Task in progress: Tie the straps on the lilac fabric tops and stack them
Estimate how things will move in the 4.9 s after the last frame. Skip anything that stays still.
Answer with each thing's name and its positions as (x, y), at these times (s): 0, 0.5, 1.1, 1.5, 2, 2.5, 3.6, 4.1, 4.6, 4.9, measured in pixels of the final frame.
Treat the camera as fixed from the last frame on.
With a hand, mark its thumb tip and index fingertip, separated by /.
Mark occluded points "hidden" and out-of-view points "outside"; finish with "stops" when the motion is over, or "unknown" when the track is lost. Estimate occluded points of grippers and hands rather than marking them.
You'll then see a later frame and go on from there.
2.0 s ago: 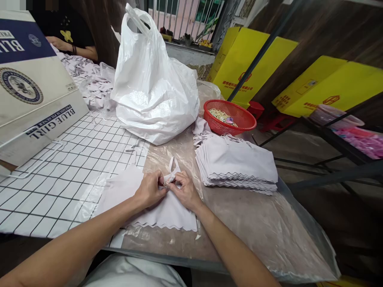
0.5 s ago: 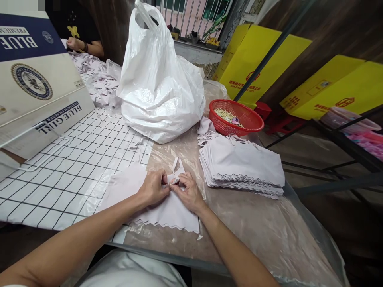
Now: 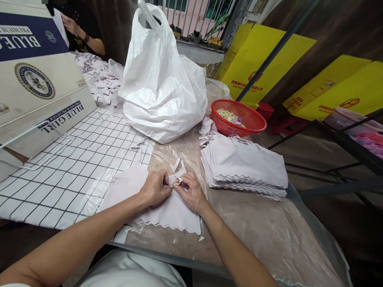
lilac scalloped fabric top: (157, 206) (157, 207) (158, 206) (162, 205) (156, 200) (150, 196) (144, 196) stops
left hand: (168, 187)/(166, 184) (167, 188)/(165, 184) (172, 188)/(167, 184) (175, 186)/(174, 183) (151, 166)/(153, 165) (141, 160)/(133, 160) (139, 158)/(132, 160) (139, 159)/(131, 160) (137, 159)/(131, 160) (137, 159)/(134, 158)
right hand: (175, 184)/(174, 187) (175, 184)/(172, 187) (179, 171)/(179, 174) (186, 159)/(188, 162) (186, 201)/(188, 185) (139, 151)/(139, 149) (138, 158)/(142, 160) (142, 166)/(144, 164) (140, 155)/(139, 164) (134, 162)/(138, 163)

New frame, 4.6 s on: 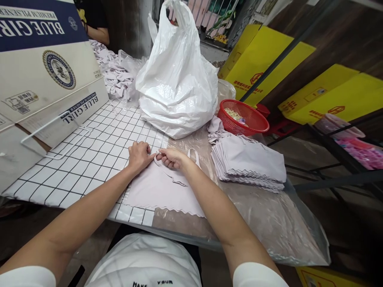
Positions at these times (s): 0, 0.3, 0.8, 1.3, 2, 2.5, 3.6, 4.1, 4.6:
lilac scalloped fabric top: (163, 189) (162, 189) (163, 191) (169, 189) (173, 190) (170, 190) stops
left hand: (154, 153)/(149, 154) (154, 154)/(151, 152) (153, 152)/(154, 155) (153, 152)/(154, 154) (180, 160)/(171, 162) (166, 165)/(162, 167) (160, 172)/(156, 175) stops
right hand: (158, 150)/(159, 158) (152, 156)/(157, 157) (160, 177)/(160, 184) (177, 166)/(168, 171) (176, 153)/(173, 153) (167, 164)/(165, 165) (159, 169)/(160, 170) stops

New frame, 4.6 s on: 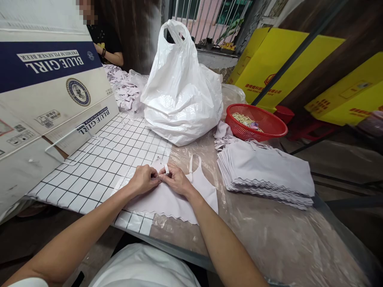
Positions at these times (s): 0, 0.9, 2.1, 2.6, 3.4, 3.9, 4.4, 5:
lilac scalloped fabric top: (166, 199) (166, 200) (166, 199) (167, 200) (172, 201) (192, 215) (218, 127) (264, 130)
left hand: (159, 179)/(155, 182) (159, 178)/(156, 182) (160, 179)/(158, 181) (159, 179)/(158, 180) (138, 199)/(124, 202) (126, 173)/(122, 161) unknown
right hand: (159, 175)/(159, 177) (160, 176)/(160, 177) (162, 175)/(163, 179) (164, 174)/(164, 177) (211, 218)/(220, 228) (305, 206)/(313, 198) (288, 116)/(301, 114) (306, 126)/(316, 128)

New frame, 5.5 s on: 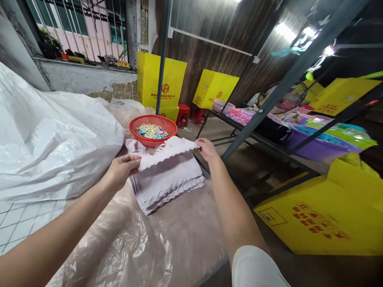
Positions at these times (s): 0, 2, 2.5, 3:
lilac scalloped fabric top: (168, 151) (158, 160) (133, 163) hidden
left hand: (143, 160)/(139, 158) (164, 177)/(161, 161) (12, 212)/(19, 208) outside

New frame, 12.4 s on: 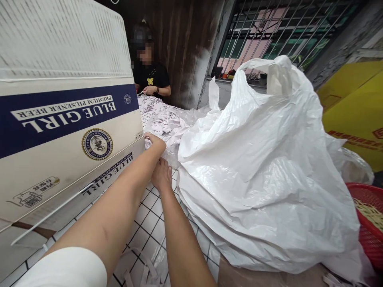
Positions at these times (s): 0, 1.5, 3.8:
crumpled lilac fabric tops: (165, 151) (163, 165) hidden
left hand: (158, 153)/(155, 145) (155, 162)/(160, 152) unknown
right hand: (153, 168)/(153, 160) (159, 161)/(158, 165) unknown

